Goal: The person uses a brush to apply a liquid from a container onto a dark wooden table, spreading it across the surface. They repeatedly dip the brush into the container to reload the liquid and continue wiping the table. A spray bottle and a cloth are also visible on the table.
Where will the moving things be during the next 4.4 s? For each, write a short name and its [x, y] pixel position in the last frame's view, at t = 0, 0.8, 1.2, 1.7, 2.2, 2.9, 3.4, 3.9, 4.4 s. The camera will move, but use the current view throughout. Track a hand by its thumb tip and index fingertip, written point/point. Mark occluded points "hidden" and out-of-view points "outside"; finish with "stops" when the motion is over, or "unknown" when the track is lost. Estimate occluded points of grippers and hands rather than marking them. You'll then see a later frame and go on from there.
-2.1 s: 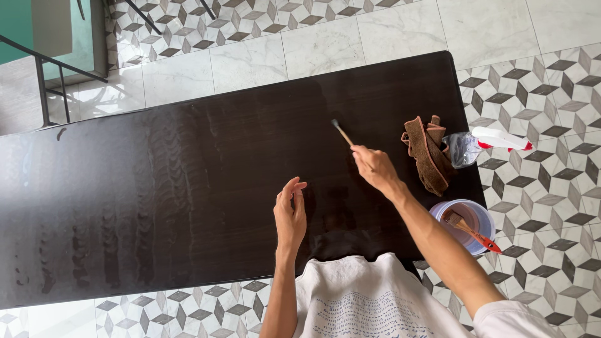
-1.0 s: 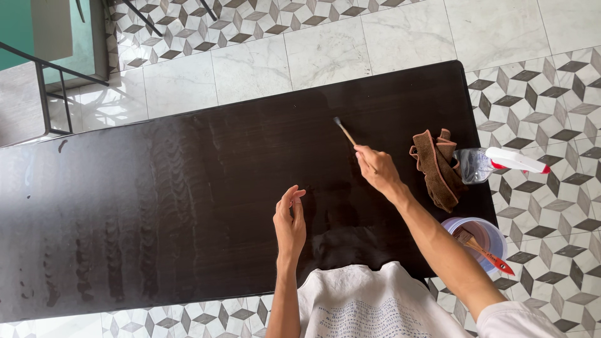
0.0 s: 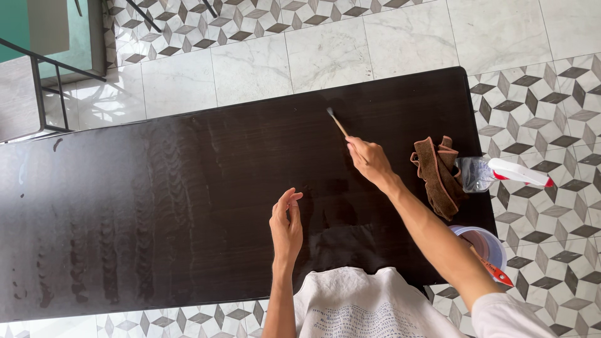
wooden-handled brush with dark bristles: [342, 129] [335, 106] [337, 111] [355, 108] [359, 112] [349, 129] [353, 138] [360, 144] [363, 145]
right hand: [349, 145]/[346, 139] [338, 124]/[337, 118] [346, 128]/[344, 122] [359, 126]/[358, 121] [362, 129]/[362, 125] [355, 147]/[353, 142] [358, 154]/[356, 148] [364, 160]/[363, 155] [366, 160]/[366, 155]

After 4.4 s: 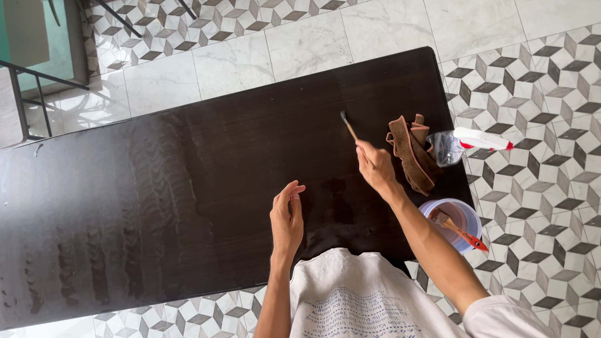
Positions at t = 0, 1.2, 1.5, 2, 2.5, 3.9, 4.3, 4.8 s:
wooden-handled brush with dark bristles: [353, 133] [348, 162] [346, 150] [342, 155] [339, 160] [358, 182] [360, 176] [360, 182]
left hand: [296, 195]/[297, 183] [301, 202]/[302, 190] [303, 205]/[304, 191] [305, 212]/[306, 199] [308, 217]/[307, 203] stops
right hand: [357, 148]/[356, 143] [353, 178]/[351, 170] [351, 166]/[350, 160] [347, 170]/[346, 164] [345, 177]/[343, 171] [362, 198]/[362, 193] stops

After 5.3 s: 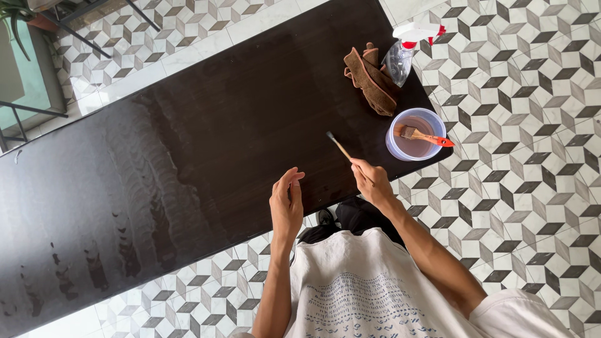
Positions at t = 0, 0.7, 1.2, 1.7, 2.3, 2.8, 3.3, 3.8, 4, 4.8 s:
wooden-handled brush with dark bristles: [344, 151] [357, 161] [356, 166] [357, 172] [362, 188] [361, 192] [364, 197] [363, 192] [376, 185] [363, 178]
right hand: [352, 166]/[351, 160] [365, 178]/[363, 171] [365, 184]/[362, 178] [366, 191]/[364, 186] [373, 204]/[370, 199] [372, 208]/[368, 203] [374, 213]/[369, 208] [373, 212]/[370, 204] [385, 207]/[383, 200] [371, 202]/[367, 195]

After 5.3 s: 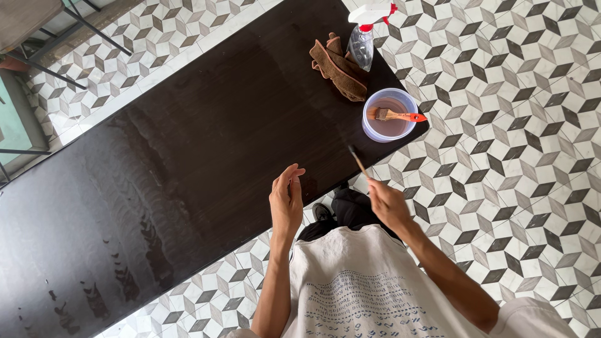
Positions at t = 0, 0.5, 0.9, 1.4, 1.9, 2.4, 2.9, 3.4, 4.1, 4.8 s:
wooden-handled brush with dark bristles: [362, 166] [365, 165] [356, 171] [348, 167] [343, 164] [345, 156] [351, 153] [352, 152] [341, 146] [339, 155]
right hand: [369, 188]/[365, 183] [374, 186]/[372, 180] [368, 192]/[364, 188] [362, 186]/[358, 180] [354, 183]/[351, 177] [355, 177]/[352, 169] [358, 171]/[355, 164] [360, 170]/[358, 163] [349, 166]/[346, 159] [352, 172]/[348, 167]

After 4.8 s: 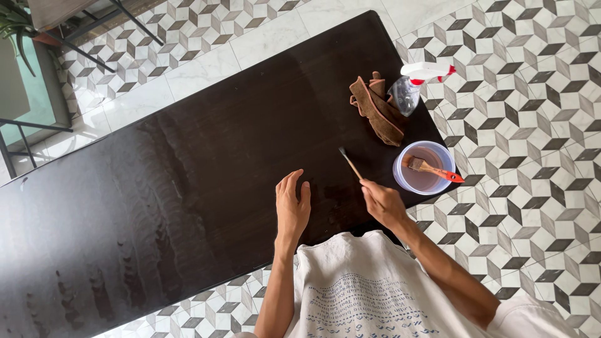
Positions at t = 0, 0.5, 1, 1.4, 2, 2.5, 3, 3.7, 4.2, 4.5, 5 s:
wooden-handled brush with dark bristles: [354, 168] [352, 164] [350, 160] [355, 150] [344, 147] [343, 141] [343, 137] [334, 136] [330, 131] [342, 123] [343, 121]
left hand: [305, 184]/[301, 171] [305, 181]/[300, 169] [303, 180]/[298, 167] [302, 180]/[297, 167] [301, 178]/[296, 166] [300, 177]/[295, 166] stops
right hand: [365, 187]/[362, 181] [361, 183]/[359, 176] [359, 180]/[356, 172] [360, 170]/[357, 164] [351, 166]/[348, 160] [348, 159]/[346, 152] [348, 154]/[345, 148] [344, 152]/[341, 146] [339, 145]/[337, 141] [348, 138]/[347, 134] [348, 135]/[347, 132]

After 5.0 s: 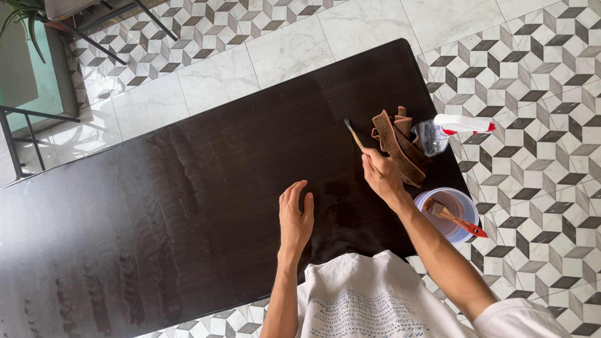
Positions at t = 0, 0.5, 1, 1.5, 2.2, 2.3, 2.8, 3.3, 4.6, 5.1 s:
wooden-handled brush with dark bristles: [358, 141] [354, 140] [374, 155] [431, 182] [430, 196] [424, 194] [404, 202] [414, 222] [408, 228] [422, 224]
left hand: [310, 194]/[305, 181] [309, 193]/[305, 181] [310, 195]/[306, 182] [324, 196]/[322, 182] [349, 210]/[350, 197] [355, 211]/[356, 198] [373, 213]/[382, 191] [360, 211]/[380, 187] [364, 211]/[379, 184] [366, 220]/[367, 191]
right hand: [362, 156]/[361, 152] [361, 155]/[360, 150] [386, 157]/[381, 154] [452, 191]/[446, 186] [439, 212]/[438, 205] [429, 206]/[429, 199] [410, 211]/[410, 204] [417, 235]/[419, 231] [408, 256]/[406, 243] [432, 245]/[430, 237]

